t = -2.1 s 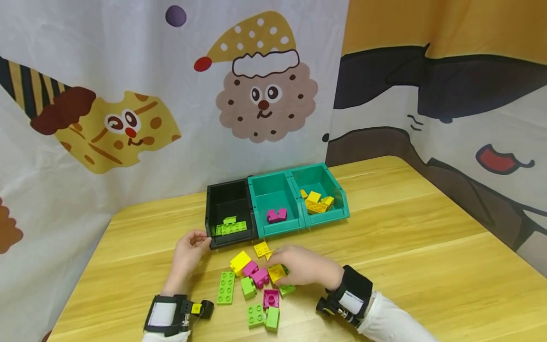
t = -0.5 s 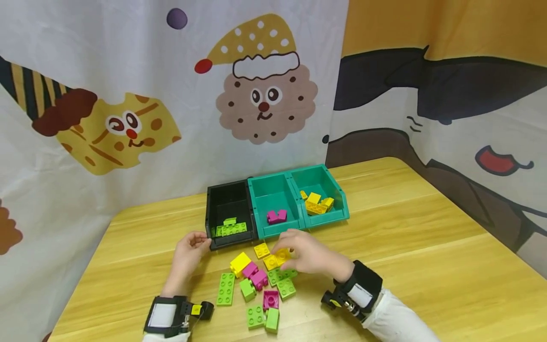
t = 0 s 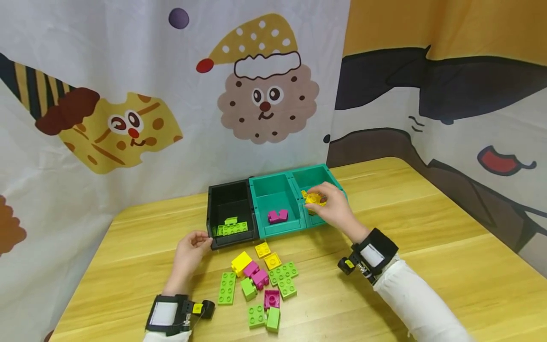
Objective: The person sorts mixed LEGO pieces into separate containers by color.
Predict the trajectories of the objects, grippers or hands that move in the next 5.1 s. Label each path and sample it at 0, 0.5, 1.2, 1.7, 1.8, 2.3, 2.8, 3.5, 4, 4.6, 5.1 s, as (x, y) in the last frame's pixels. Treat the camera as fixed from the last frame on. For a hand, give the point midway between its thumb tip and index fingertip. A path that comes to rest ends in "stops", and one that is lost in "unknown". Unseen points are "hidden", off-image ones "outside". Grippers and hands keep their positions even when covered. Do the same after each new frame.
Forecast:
right hand: (309, 201) (314, 196) (316, 205) (319, 197) (319, 195) (314, 207) (296, 231) (279, 273) (280, 277) (279, 273) (278, 263)

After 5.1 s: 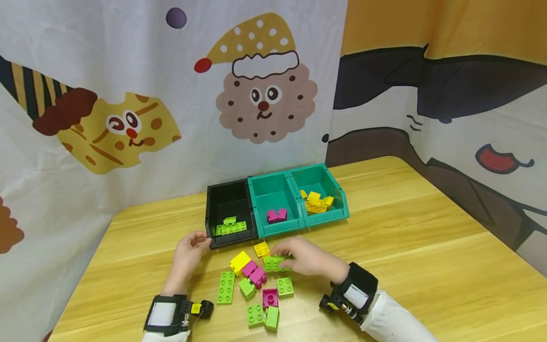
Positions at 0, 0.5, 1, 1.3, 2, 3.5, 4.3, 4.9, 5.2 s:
long lime green plate: (276, 263) (276, 259) (273, 246) (259, 219) (237, 210) (222, 221) stops
right hand: (277, 263) (276, 258) (274, 245) (261, 218) (238, 209) (228, 228) (263, 250) (267, 277) (272, 291)

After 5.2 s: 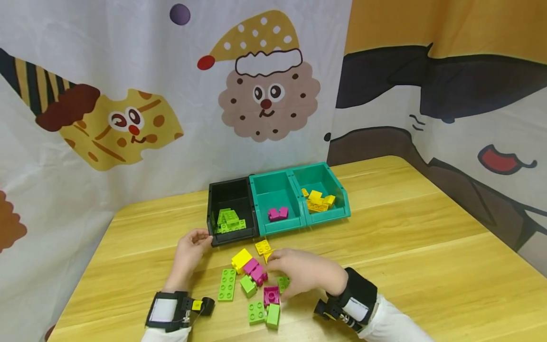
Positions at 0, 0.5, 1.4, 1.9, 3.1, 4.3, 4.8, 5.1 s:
square lime green brick: (285, 283) (282, 287) (281, 287) (280, 284) (285, 249) (268, 211) (242, 208) (239, 214)
right hand: (273, 289) (274, 300) (278, 296) (278, 295) (279, 254) (263, 217) (237, 213) (236, 218)

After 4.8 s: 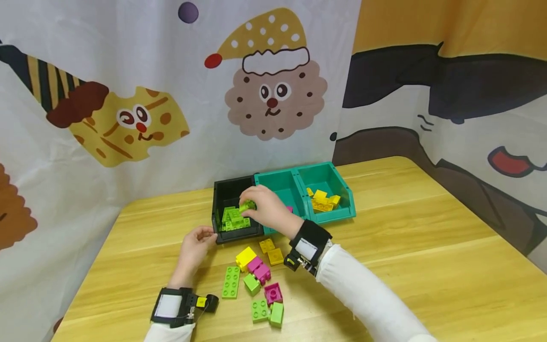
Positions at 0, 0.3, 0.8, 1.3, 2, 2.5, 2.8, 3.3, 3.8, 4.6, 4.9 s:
square lime green brick: (247, 206) (244, 213) (247, 219) (249, 220) stops
square yellow brick: (275, 256) (275, 256) (275, 256) (275, 256) (275, 256) (275, 256) (275, 256) (275, 256) (276, 258) (272, 256) (276, 244)
right hand: (242, 211) (241, 216) (248, 222) (252, 221) (248, 214) (265, 227) (273, 242) (273, 259) (275, 265) (273, 261) (276, 249)

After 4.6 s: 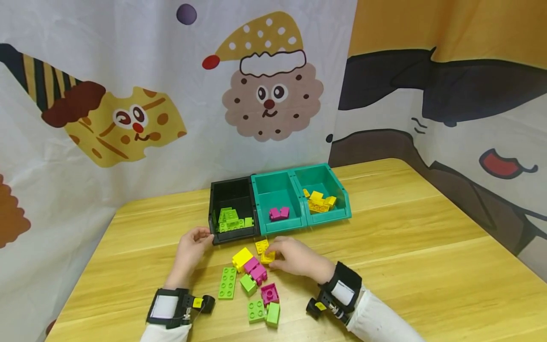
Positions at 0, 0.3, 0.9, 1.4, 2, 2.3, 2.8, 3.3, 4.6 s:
square yellow brick: (268, 256) (272, 244) (297, 199) (316, 195) (317, 199) (318, 200) (324, 206) stops
right hand: (269, 262) (273, 250) (298, 203) (318, 197) (316, 203) (316, 201) (317, 203) (358, 194) (348, 209)

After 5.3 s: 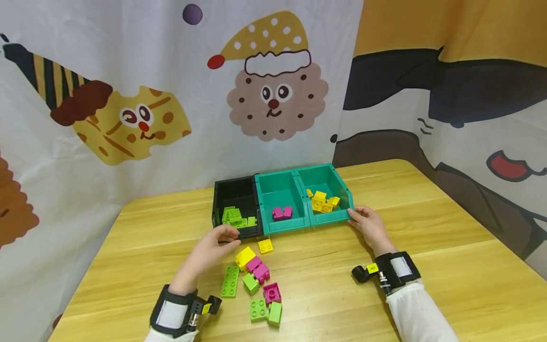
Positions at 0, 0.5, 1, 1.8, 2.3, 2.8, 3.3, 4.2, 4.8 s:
large yellow brick: (245, 257) (245, 257) (245, 257) (242, 254) (243, 229) (266, 207) (310, 189) (316, 183) (321, 192)
left hand: (240, 239) (253, 266) (254, 260) (248, 253) (249, 228) (272, 206) (315, 187) (318, 189) (320, 196)

